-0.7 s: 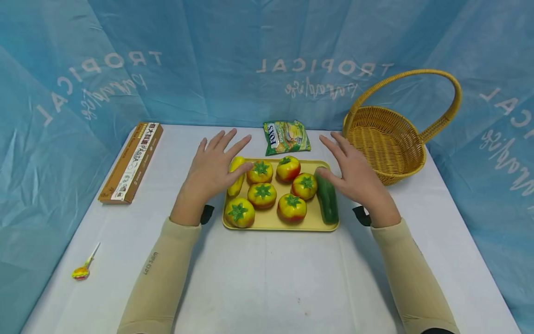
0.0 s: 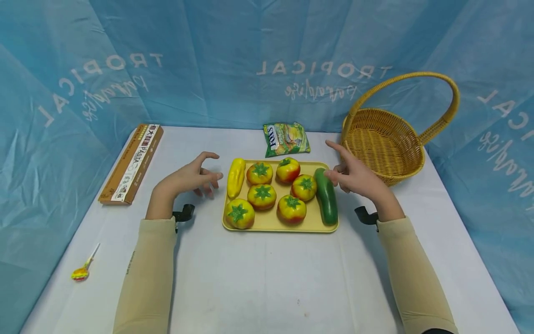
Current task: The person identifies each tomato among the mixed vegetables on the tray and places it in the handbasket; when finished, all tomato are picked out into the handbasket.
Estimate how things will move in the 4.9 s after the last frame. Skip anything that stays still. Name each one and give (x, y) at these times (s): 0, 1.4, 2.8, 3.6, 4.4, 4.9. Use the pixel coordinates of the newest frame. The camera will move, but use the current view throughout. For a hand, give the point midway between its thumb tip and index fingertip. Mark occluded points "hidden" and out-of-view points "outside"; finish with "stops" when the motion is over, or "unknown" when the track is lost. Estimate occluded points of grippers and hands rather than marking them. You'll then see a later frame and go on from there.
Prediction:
yellow-red tomato: (305, 187) (305, 187) (303, 188) (301, 191) (308, 177) (326, 161)
left hand: (217, 166) (226, 184) stops
right hand: (319, 157) (302, 181) (300, 186) (298, 187) (304, 175) (322, 160)

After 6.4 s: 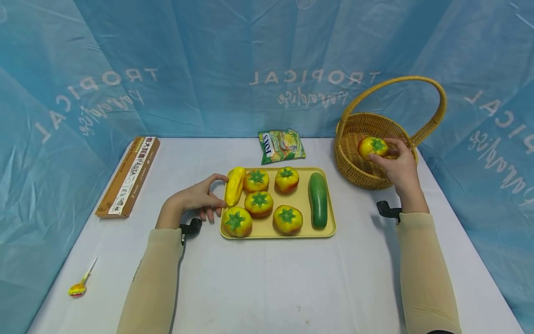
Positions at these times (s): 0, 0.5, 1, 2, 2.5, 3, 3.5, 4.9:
yellow-red tomato: (373, 148) (373, 148) (352, 148) stops
right hand: (369, 146) (371, 145) (373, 146) (367, 138) (340, 143) (298, 153) (284, 161) (278, 175)

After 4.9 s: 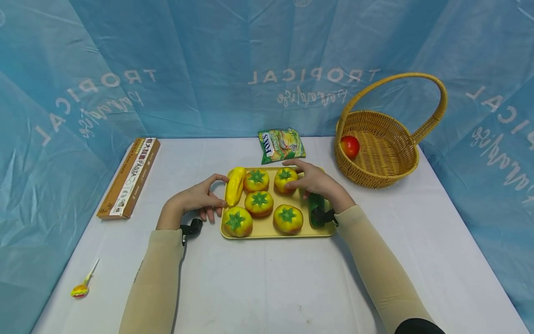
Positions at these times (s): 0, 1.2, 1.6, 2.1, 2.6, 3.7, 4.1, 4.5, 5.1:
yellow-red tomato: (286, 180) (289, 174) (297, 165) (326, 149) (362, 142) (379, 145) (379, 147) (372, 164) (372, 164)
right hand: (278, 174) (282, 169) (290, 160) (321, 143) (357, 135) (374, 139) (373, 141) (374, 141) (373, 134)

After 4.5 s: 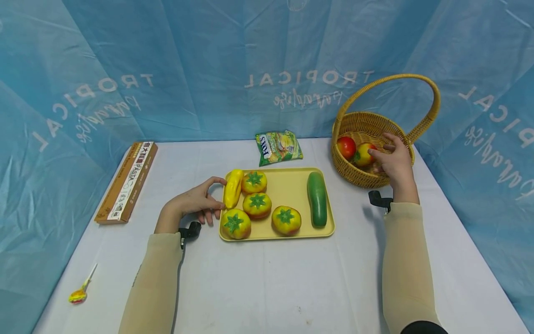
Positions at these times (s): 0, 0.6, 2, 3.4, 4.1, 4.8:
right hand: (370, 141) (369, 134) (283, 204) (278, 215) stops

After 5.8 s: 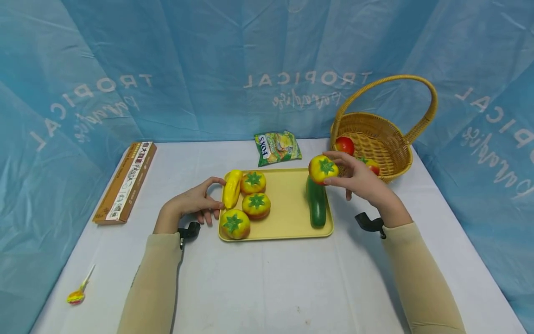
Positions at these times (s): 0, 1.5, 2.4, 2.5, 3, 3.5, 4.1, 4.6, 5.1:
yellow-red tomato: (323, 170) (368, 144) (360, 148) stops
right hand: (317, 167) (364, 139) (366, 138) (366, 138) (368, 129) (322, 139) (282, 165) (263, 187) (255, 199)

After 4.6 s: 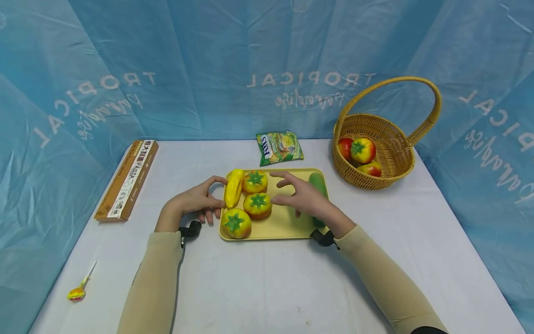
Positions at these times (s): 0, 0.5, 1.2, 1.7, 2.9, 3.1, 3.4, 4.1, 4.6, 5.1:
yellow-red tomato: (257, 205) (257, 205) (258, 205) (257, 205) (294, 167) (314, 155) (338, 146) (357, 144) (370, 144) (379, 146)
right hand: (265, 187) (257, 199) (255, 201) (253, 202) (292, 165) (313, 153) (336, 144) (355, 142) (365, 141) (376, 143)

